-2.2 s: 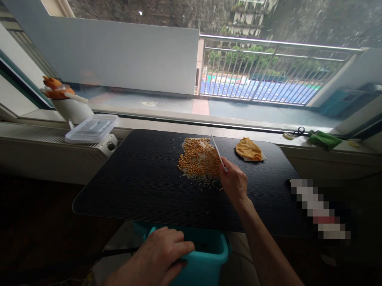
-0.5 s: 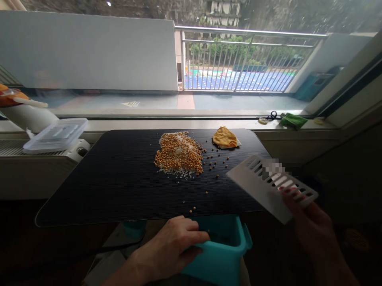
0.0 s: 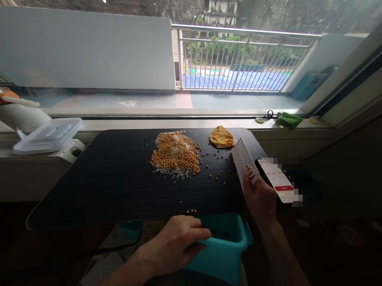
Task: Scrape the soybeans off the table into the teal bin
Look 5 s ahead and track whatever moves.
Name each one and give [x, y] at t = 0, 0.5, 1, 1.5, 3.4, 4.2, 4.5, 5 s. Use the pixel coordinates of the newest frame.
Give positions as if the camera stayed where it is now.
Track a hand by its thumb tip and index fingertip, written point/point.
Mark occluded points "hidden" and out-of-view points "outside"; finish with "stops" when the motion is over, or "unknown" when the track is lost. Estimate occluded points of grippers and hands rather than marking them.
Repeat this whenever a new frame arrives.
white slotted plastic scraper: [244, 163] [226, 161] [237, 162] [226, 163] [273, 220] [269, 222] [249, 208] [245, 208]
teal plastic bin: [215, 245] [206, 245] [205, 245] [201, 245] [197, 243] [202, 245] [197, 246] [193, 246]
left hand: [201, 246]/[207, 245] [192, 246]/[200, 242] [190, 246]/[198, 242] [186, 246]/[194, 243] [185, 245]/[188, 249] [190, 245]/[193, 248] [183, 249]/[184, 254] [181, 249]/[181, 255]
right hand: [246, 177]/[246, 169] [225, 169]/[224, 163] [235, 168]/[234, 165] [234, 167]/[233, 167] [299, 224]/[291, 219] [291, 218]/[283, 214] [268, 209]/[262, 209] [263, 208]/[257, 206]

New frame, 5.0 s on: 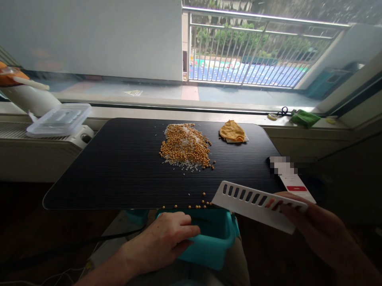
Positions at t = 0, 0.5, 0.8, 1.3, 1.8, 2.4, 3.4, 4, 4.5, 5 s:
white slotted plastic scraper: [258, 205] [254, 204] [243, 199] [233, 201] [220, 198] [192, 202] [263, 192] [250, 167] [246, 171] [225, 197]
teal plastic bin: [202, 237] [197, 237] [192, 236] [188, 236] [180, 236] [166, 236] [211, 238] [207, 239] [200, 239] [187, 238]
left hand: [190, 239]/[190, 245] [184, 239]/[186, 245] [179, 240]/[184, 245] [176, 241]/[179, 247] [169, 242]/[173, 246] [153, 244]/[162, 247] [199, 243]/[204, 245] [192, 243]/[201, 247] [186, 242]/[195, 246] [173, 242]/[180, 245]
right hand: [280, 206]/[272, 204] [276, 201]/[266, 202] [264, 200]/[255, 201] [253, 200]/[244, 203] [239, 196]/[230, 198] [212, 197]/[205, 202] [285, 195]/[275, 194] [267, 169]/[261, 166] [264, 171]/[257, 169] [244, 192]/[235, 194]

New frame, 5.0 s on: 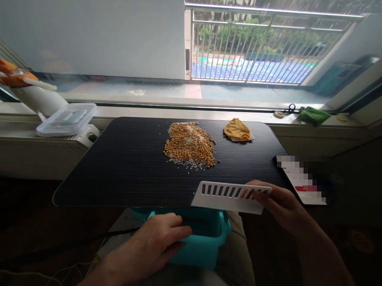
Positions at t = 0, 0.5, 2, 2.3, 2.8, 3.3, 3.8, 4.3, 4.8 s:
white slotted plastic scraper: [230, 196] [253, 174] [241, 176] [231, 197] [264, 164] [252, 165] [245, 163] [247, 163] [236, 168]
teal plastic bin: [192, 237] [194, 237] [204, 237] [198, 236] [194, 237] [197, 235] [199, 236] [196, 233] [195, 235]
left hand: [178, 241]/[185, 244] [182, 241]/[188, 246] [194, 239]/[198, 244] [185, 239]/[192, 243] [182, 240]/[189, 244] [187, 241]/[195, 241] stops
right hand: [251, 192]/[241, 194] [276, 177]/[267, 177] [262, 177]/[254, 176] [253, 194]/[244, 196] [274, 170]/[268, 165] [259, 175]/[260, 172] [254, 171]/[257, 169] [257, 172]/[260, 170] [250, 177]/[250, 174]

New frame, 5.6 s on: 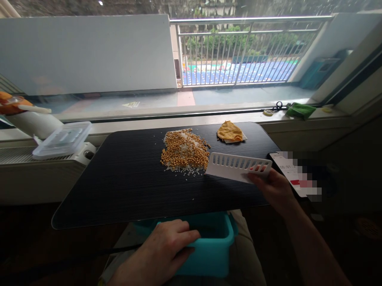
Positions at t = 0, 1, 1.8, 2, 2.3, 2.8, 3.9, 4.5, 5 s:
white slotted plastic scraper: [237, 167] [198, 200] [239, 165] [252, 154] [249, 142] [239, 138] [255, 151] [257, 203] [242, 159]
teal plastic bin: [198, 242] [168, 244] [191, 244] [192, 244] [193, 244] [194, 244] [202, 242] [207, 245] [201, 245]
crumpled yellow cloth: [230, 133] [230, 133] [230, 133] [230, 133] [230, 133] [229, 127] [238, 129] stops
left hand: [189, 251]/[198, 249] [156, 249]/[169, 247] [180, 249]/[189, 250] [181, 248]/[191, 248] [183, 249]/[193, 248] [183, 250]/[193, 249] [189, 246]/[195, 250] [195, 249]/[201, 252] [190, 250]/[196, 253]
right hand: [248, 173]/[250, 171] [214, 202]/[210, 200] [248, 173]/[251, 170] [258, 164]/[262, 162] [255, 151]/[258, 150] [243, 145]/[246, 146] [261, 159]/[262, 157] [274, 203]/[267, 198] [251, 166]/[254, 167]

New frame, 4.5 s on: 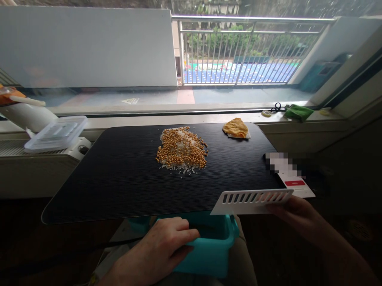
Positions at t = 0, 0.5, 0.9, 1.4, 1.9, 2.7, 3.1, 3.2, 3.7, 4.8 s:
white slotted plastic scraper: [251, 202] [237, 158] [239, 159] [263, 172] [244, 175] [239, 156] [237, 157] [235, 158] [241, 171] [243, 185]
teal plastic bin: [199, 243] [193, 242] [193, 241] [212, 238] [214, 240] [198, 241] [198, 239] [197, 240] [199, 240] [202, 240]
left hand: [187, 246]/[192, 249] [182, 247]/[188, 250] [181, 246]/[188, 249] [203, 241]/[208, 243] [203, 242]/[211, 241] [187, 245]/[193, 249] [187, 244]/[192, 248] [186, 244]/[192, 247] [188, 243]/[194, 247] [194, 243]/[199, 244]
right hand: [267, 203]/[261, 197] [246, 166]/[249, 166] [248, 167]/[250, 167] [271, 182]/[272, 177] [258, 182]/[255, 177] [250, 163]/[251, 162] [248, 164]/[250, 163] [246, 166]/[249, 165] [253, 176]/[253, 173] [259, 193]/[256, 187]

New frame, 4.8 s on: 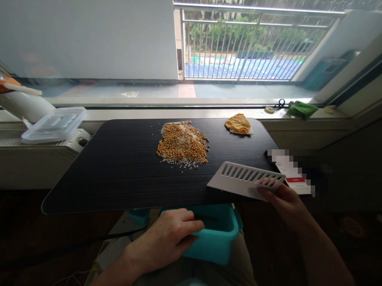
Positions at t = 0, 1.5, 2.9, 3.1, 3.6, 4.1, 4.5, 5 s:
white slotted plastic scraper: [245, 180] [234, 186] [224, 176] [229, 183] [236, 158] [233, 159] [236, 159] [224, 175]
teal plastic bin: [203, 233] [194, 234] stops
left hand: [194, 236]/[200, 237] [182, 237]/[190, 240] [182, 236]/[195, 233] [183, 237]/[191, 238] [184, 236]/[192, 236] stops
right hand: [261, 188]/[258, 183] [249, 187]/[243, 182] [241, 183]/[238, 180] [244, 186]/[240, 181] [246, 166]/[248, 165] [244, 167]/[246, 166] [247, 168]/[249, 168] [239, 181]/[235, 178]

